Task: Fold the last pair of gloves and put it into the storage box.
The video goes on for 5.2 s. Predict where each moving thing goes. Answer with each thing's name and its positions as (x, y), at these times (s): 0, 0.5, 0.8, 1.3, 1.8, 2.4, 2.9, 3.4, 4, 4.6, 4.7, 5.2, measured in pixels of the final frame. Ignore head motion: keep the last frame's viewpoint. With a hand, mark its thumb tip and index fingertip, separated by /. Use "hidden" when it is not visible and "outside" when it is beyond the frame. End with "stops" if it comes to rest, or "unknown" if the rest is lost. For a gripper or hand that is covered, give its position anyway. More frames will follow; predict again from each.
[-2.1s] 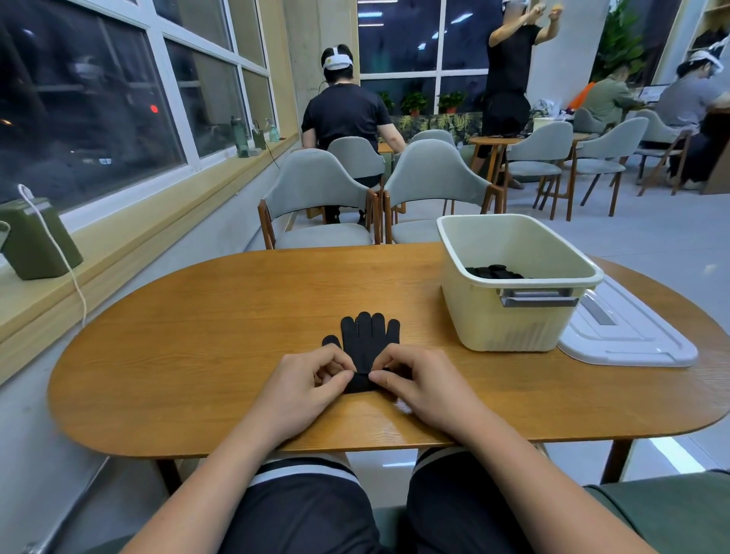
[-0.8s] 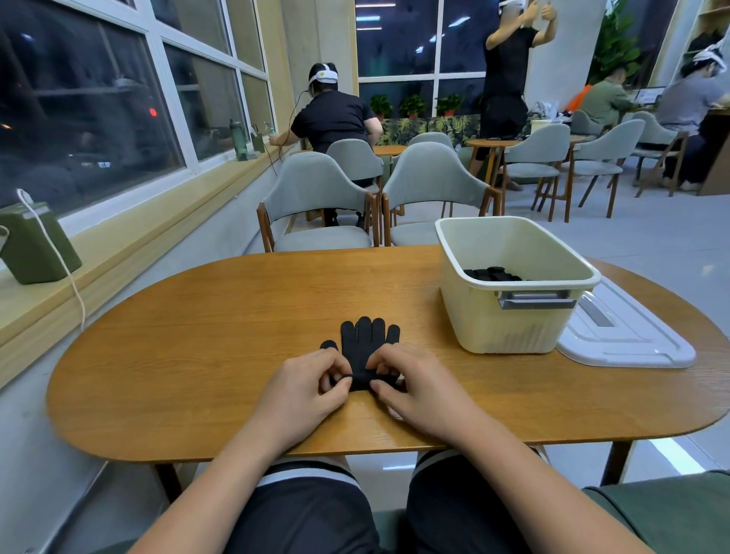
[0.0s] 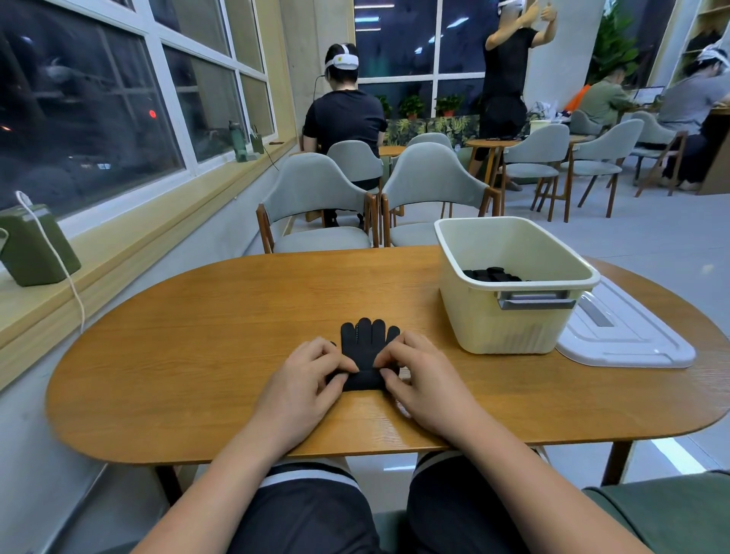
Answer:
black knit gloves: (365, 358) (364, 356) (362, 357) (364, 358) (365, 357) (361, 355) (356, 357) (357, 351) (356, 349) (358, 344) (358, 344) (355, 337)
left hand: (345, 375)/(356, 373) (350, 388)/(356, 371) (348, 384)/(352, 375) (345, 372)/(345, 377) (339, 375)/(352, 370) (347, 376)/(352, 360) (342, 369)/(351, 366) (344, 372)/(352, 359) (343, 374)/(350, 353) (348, 377)/(354, 353) (349, 377)/(355, 351) (347, 357)/(351, 317)
right hand: (385, 372)/(378, 370) (377, 386)/(371, 373) (374, 383)/(373, 370) (373, 373)/(372, 374) (376, 362)/(383, 369) (374, 380)/(370, 363) (369, 382)/(359, 373) (374, 382)/(357, 360) (373, 383)/(361, 347) (367, 380)/(363, 332) (365, 380)/(364, 330) (361, 362)/(363, 318)

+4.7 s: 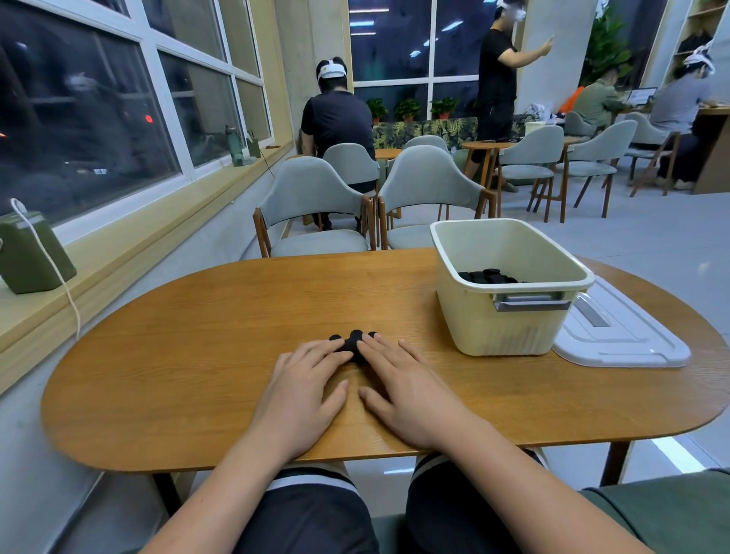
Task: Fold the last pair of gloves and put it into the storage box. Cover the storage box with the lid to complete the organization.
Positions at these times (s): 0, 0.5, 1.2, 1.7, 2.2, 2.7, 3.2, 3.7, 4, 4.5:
black knit gloves: (355, 347) (352, 341) (354, 331) (352, 312) (430, 248) (506, 251) hidden hidden hidden hidden
cream plastic storage box: (505, 291) (505, 291) (505, 291) (505, 291) (505, 291) (505, 291) (505, 291) (504, 290) (471, 285) (377, 293)
left hand: (346, 381)/(352, 354) (344, 361)/(348, 321) (346, 337)/(350, 311) (346, 313)/(355, 295) (425, 251)/(428, 235) (498, 258)/(491, 238) (471, 236)/(460, 222) (445, 248)/(446, 247) (412, 246)/(411, 245) (323, 258)/(322, 254)
right hand: (362, 383)/(360, 334) (358, 366)/(359, 321) (369, 337)/(365, 328) (370, 315)/(364, 319) (449, 246)/(441, 246) (523, 251)/(511, 241) (544, 239)/(542, 230) (549, 249)/(551, 252) (516, 244)/(519, 248) (420, 253)/(426, 257)

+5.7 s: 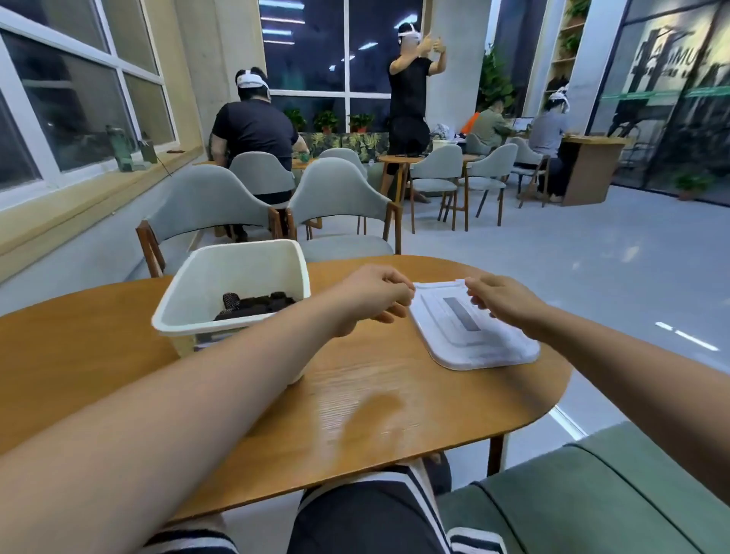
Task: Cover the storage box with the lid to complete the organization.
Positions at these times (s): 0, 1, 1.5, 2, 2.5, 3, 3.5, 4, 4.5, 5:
cream plastic storage box: (237, 311) (237, 311) (237, 311) (237, 311) (237, 311) (234, 331) (221, 337) (253, 327) (239, 338) (244, 337)
white plastic lid with grey handle: (468, 323) (468, 314) (405, 253) (254, 266) (233, 276) (232, 279) (224, 281) (237, 282) (226, 284) (240, 282)
left hand: (408, 292)/(413, 290) (426, 324)/(419, 332) (357, 251)/(354, 251) (207, 257)/(191, 282) (180, 279)/(151, 302) (182, 287)/(164, 313) (182, 265)/(155, 282) (210, 256)/(202, 268) (157, 250)/(140, 238) (168, 301)/(165, 308)
right hand: (468, 276)/(466, 295) (508, 322)/(518, 326) (451, 270)/(453, 278) (313, 272)/(323, 281) (288, 273)/(300, 279) (286, 276)/(298, 290) (236, 303)/(249, 338) (192, 310)/(169, 378) (254, 216)/(250, 258) (303, 265)/(319, 272)

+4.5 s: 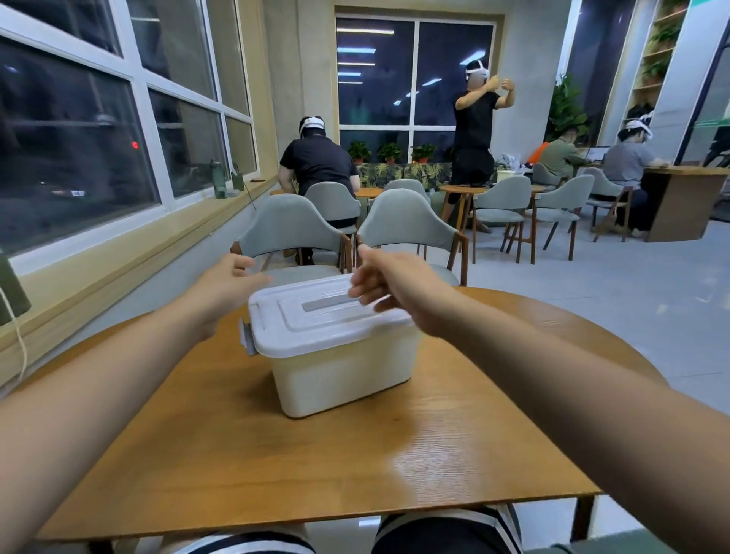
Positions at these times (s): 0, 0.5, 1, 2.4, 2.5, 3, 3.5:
cream plastic storage box: (342, 358) (343, 357) (340, 353) (335, 301) stops
white plastic lid with grey handle: (334, 307) (337, 306) (337, 303) (335, 266) stops
oval wooden table: (342, 384) (342, 384) (342, 384) (339, 340) (339, 335) (340, 317) (340, 308)
left hand: (273, 273)/(257, 261) (278, 318)/(272, 323) (273, 311)/(272, 305) (277, 370)/(277, 355) (275, 373)/(274, 358) (275, 368)/(274, 353) (297, 362)/(297, 344)
right hand: (364, 248)/(354, 285) (393, 293)/(403, 300) (395, 291)/(405, 293) (403, 351)/(406, 348) (400, 355)/(406, 349) (389, 362)/(400, 360) (372, 357)/(375, 341)

